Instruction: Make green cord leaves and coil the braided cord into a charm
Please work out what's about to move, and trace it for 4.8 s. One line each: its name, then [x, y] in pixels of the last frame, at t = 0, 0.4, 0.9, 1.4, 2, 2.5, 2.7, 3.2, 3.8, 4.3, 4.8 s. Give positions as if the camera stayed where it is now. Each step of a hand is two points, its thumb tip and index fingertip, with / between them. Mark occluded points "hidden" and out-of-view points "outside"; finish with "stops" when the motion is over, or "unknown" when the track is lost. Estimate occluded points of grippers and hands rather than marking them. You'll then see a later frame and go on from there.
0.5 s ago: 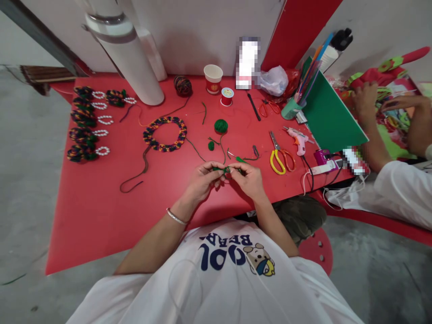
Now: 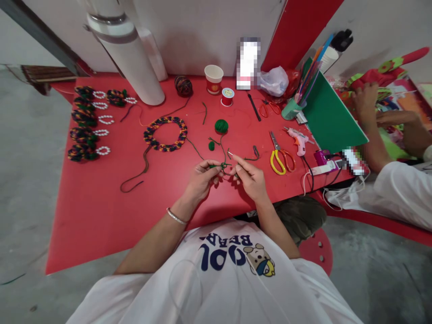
green crocheted leaf with yarn tail: [217, 167] [216, 167] [217, 167] [219, 167] [221, 169] [224, 173] [225, 173] [224, 173] [222, 174] [225, 173] [223, 177]
left hand: [223, 167]/[219, 165] [222, 166]/[219, 164] [225, 168]/[221, 165] [224, 167]/[222, 164] [223, 167]/[221, 166] [227, 172]/[219, 170] [227, 171]/[222, 168] [226, 170]/[222, 170] [226, 169]/[220, 169] [229, 171]/[224, 172] [229, 168]/[225, 175]
right hand: [237, 166]/[230, 156] [225, 172]/[224, 174] [224, 169]/[224, 173] [224, 169]/[224, 173] [227, 170]/[225, 173] [227, 173]/[225, 160] [230, 170]/[228, 155] [231, 171]/[230, 156] [247, 163]/[247, 146] [230, 177]/[228, 160] [229, 174]/[228, 176]

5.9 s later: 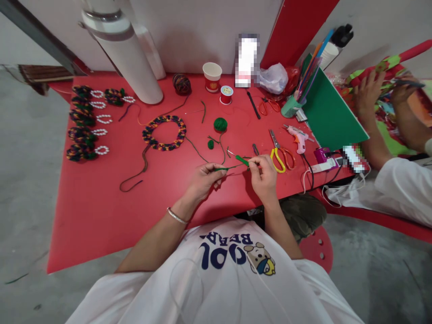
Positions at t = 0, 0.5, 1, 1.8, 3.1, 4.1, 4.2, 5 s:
right hand: [252, 162]/[248, 165] [238, 173]/[236, 157] [231, 169]/[230, 170] [236, 164]/[236, 167] [233, 169]/[232, 175] [230, 173]/[229, 177] [232, 173]/[231, 177] [233, 177]/[230, 172]

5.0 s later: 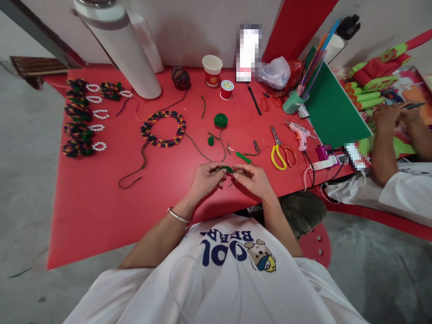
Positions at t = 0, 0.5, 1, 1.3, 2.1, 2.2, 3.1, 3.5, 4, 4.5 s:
green crocheted leaf with yarn tail: [227, 169] [227, 175] [225, 183] [225, 184] [218, 176] [220, 176] [224, 170] [226, 168] [215, 158] [220, 159]
left hand: [228, 170]/[229, 169] [235, 176]/[234, 174] [234, 176]/[232, 179] [232, 177]/[231, 181] [229, 167]/[224, 173] [230, 167]/[224, 172] [230, 171]/[224, 163] [225, 166]/[225, 164] [219, 157]/[214, 165] [224, 162]/[221, 162]
right hand: [233, 175]/[230, 169] [232, 171]/[230, 172] [237, 170]/[235, 167] [238, 169]/[236, 168] [244, 170]/[241, 173] [249, 166]/[245, 167] [228, 172]/[226, 164] [226, 171]/[229, 180] [216, 167]/[215, 171] [221, 166]/[220, 172]

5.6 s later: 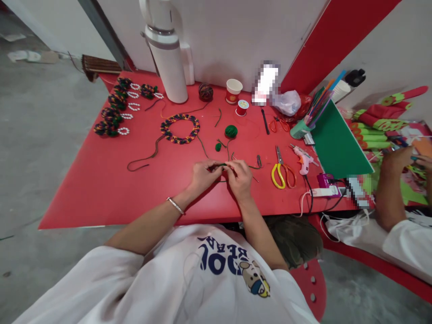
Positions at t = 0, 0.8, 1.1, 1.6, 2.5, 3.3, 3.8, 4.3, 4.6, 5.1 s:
green crocheted leaf with yarn tail: [220, 166] [219, 161] [220, 162] [219, 164] [209, 155] [203, 154] [215, 160] [216, 178] [216, 178] [208, 188]
right hand: [227, 165]/[224, 167] [215, 168]/[215, 171] [218, 168]/[218, 176] [217, 169]/[216, 176] [215, 172]/[214, 179] [269, 181]/[264, 190] [270, 170]/[262, 180] [250, 162]/[245, 165] [243, 166]/[238, 168] [240, 148]/[238, 142]

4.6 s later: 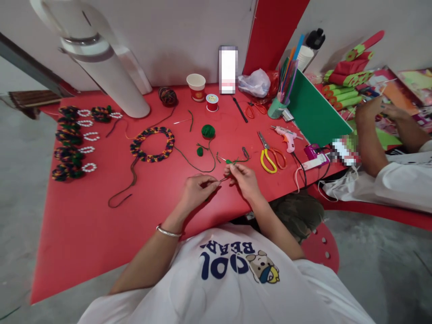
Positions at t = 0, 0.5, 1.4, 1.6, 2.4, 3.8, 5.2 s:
green crocheted leaf with yarn tail: [205, 184] [200, 198] [192, 192] [196, 196] [203, 199] [209, 188] [207, 183]
short green yarn strand: [192, 120] [192, 120] [190, 122] [207, 131] [217, 155] [215, 157] [214, 162]
left hand: [218, 183]/[218, 183] [209, 170]/[205, 165] [191, 166]/[192, 167] [198, 168]/[198, 167] [214, 179]/[207, 180] [210, 164]/[205, 165] [215, 167]/[214, 164]
right hand: [229, 164]/[225, 167] [219, 147]/[216, 142] [193, 115]/[189, 114] [211, 119]/[209, 117] [222, 146]/[217, 145] [221, 152]/[217, 151] [212, 159]/[216, 164]

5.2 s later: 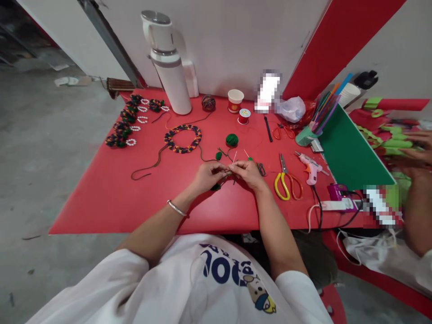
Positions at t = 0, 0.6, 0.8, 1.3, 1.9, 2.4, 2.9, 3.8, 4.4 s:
yellow and orange handled scissors: [286, 181] [286, 181] [286, 181] [286, 181] [286, 181] [286, 181] [284, 177] [244, 197] [244, 198]
short green yarn strand: [229, 169] [232, 162] [232, 161] [233, 165] [229, 168] [227, 169] [231, 166] [225, 167] [225, 170]
left hand: [229, 175]/[229, 172] [226, 163]/[221, 166] [228, 164]/[222, 167] [230, 167]/[224, 169] [229, 166]/[225, 169] [227, 164]/[223, 165] [230, 168]/[226, 172] [229, 171]/[227, 170] [229, 174]/[228, 175]
right hand: [228, 166]/[230, 172] [241, 155]/[239, 156] [241, 154]/[239, 155] [239, 157]/[236, 159] [237, 156]/[237, 164] [231, 162]/[232, 171] [286, 190]/[293, 179] [234, 200]/[244, 178] [236, 201]/[245, 181]

